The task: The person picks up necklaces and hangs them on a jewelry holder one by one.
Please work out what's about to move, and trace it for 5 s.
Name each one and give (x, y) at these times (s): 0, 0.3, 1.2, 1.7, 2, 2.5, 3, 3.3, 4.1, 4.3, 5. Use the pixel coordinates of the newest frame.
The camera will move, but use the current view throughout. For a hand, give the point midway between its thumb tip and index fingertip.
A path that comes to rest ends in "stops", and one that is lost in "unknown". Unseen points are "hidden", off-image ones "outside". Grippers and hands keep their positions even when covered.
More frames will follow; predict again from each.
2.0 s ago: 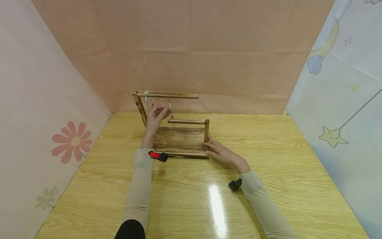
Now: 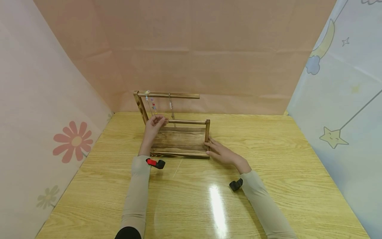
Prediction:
left hand: (166, 118) (166, 120) (165, 124) (166, 127) (166, 130) (166, 135) (166, 138) (166, 141) (166, 143) stops

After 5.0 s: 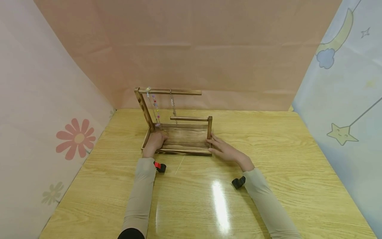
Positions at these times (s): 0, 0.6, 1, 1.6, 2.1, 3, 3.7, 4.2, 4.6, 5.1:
thin gold necklace with pendant: hidden hidden hidden (165, 141) (166, 140) (166, 138) (165, 135) (164, 133) stops
left hand: (166, 141) (164, 140) (166, 138) (170, 135) (170, 133) (168, 129) (168, 126) (166, 125) stops

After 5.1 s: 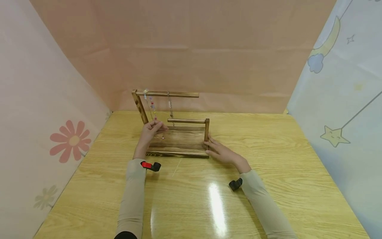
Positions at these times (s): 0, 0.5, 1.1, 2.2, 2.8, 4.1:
thin gold necklace with pendant: (163, 133) (163, 132) (163, 130) (163, 127) (163, 123) (164, 118)
left hand: (165, 124) (164, 123) (164, 121) (164, 116) (163, 113) (163, 107)

